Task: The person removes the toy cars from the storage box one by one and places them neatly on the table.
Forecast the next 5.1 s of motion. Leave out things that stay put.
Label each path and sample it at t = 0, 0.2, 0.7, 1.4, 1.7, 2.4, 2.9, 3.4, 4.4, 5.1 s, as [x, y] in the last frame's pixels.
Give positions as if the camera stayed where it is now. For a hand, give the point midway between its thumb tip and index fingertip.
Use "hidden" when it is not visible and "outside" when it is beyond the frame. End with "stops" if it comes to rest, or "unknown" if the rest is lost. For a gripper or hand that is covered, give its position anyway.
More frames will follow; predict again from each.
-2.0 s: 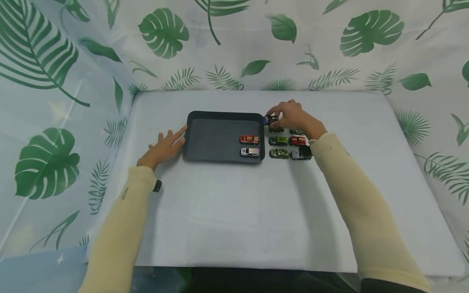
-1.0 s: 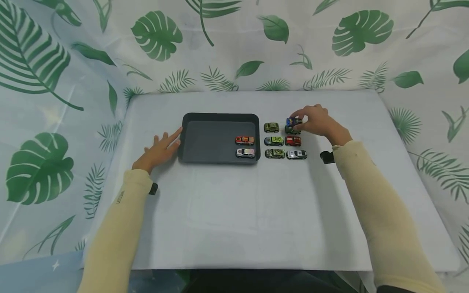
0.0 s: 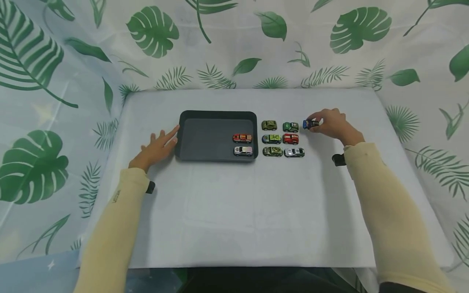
right hand: [317, 125] [317, 127] [316, 129] [319, 129] [326, 127] [328, 110] [312, 98] [290, 100] [252, 111] [245, 123]

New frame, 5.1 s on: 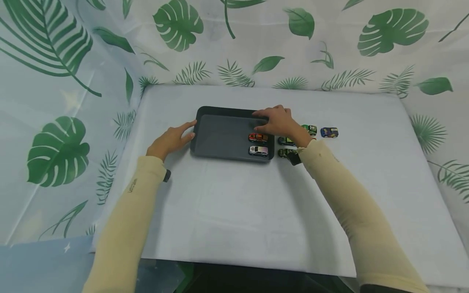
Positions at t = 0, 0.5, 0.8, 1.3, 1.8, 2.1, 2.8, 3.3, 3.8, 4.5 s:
orange-red toy car: [258, 138] [258, 138] [257, 137] [257, 137] [257, 137] [257, 136] [263, 129] [275, 127] [289, 127] [311, 129]
right hand: [262, 122] [261, 129] [261, 134] [262, 137] [262, 138] [261, 137] [268, 131] [279, 130] [293, 131] [315, 133]

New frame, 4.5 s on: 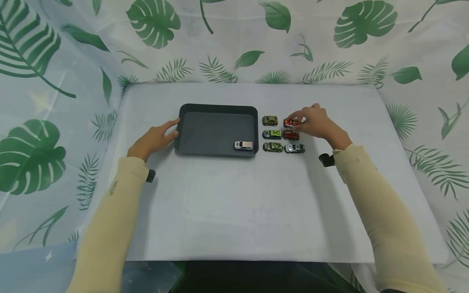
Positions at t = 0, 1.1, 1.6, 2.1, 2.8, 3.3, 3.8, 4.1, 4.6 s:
orange-red toy car: [293, 122] [314, 132] [315, 135] stops
right hand: [298, 125] [318, 135] [319, 138] [319, 138] [322, 135] [330, 120] [332, 114] [321, 113] [299, 104]

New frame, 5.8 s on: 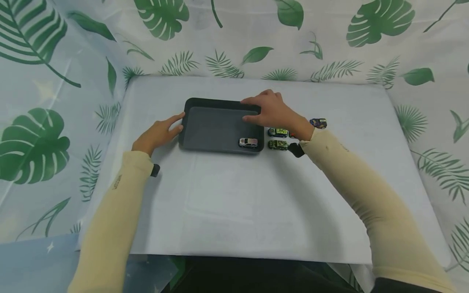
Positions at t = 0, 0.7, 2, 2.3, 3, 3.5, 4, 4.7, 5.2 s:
white toy car: [248, 142] [248, 142] [248, 142] [247, 141] [248, 133] [261, 126] [278, 128] [300, 133] [316, 139]
right hand: [250, 112] [246, 131] [252, 141] [251, 140] [252, 135] [264, 128] [285, 133] [305, 138] [319, 141]

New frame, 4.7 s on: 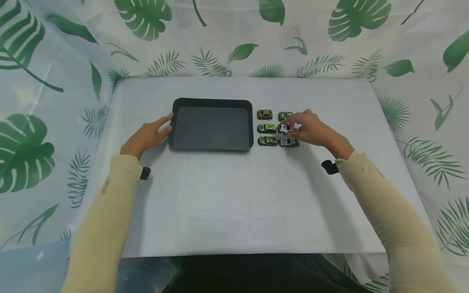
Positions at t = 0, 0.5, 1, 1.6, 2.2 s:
white toy car: [288, 128] [304, 133] [311, 139] stops
right hand: [293, 133] [308, 134] [316, 139] [315, 143] [316, 143]

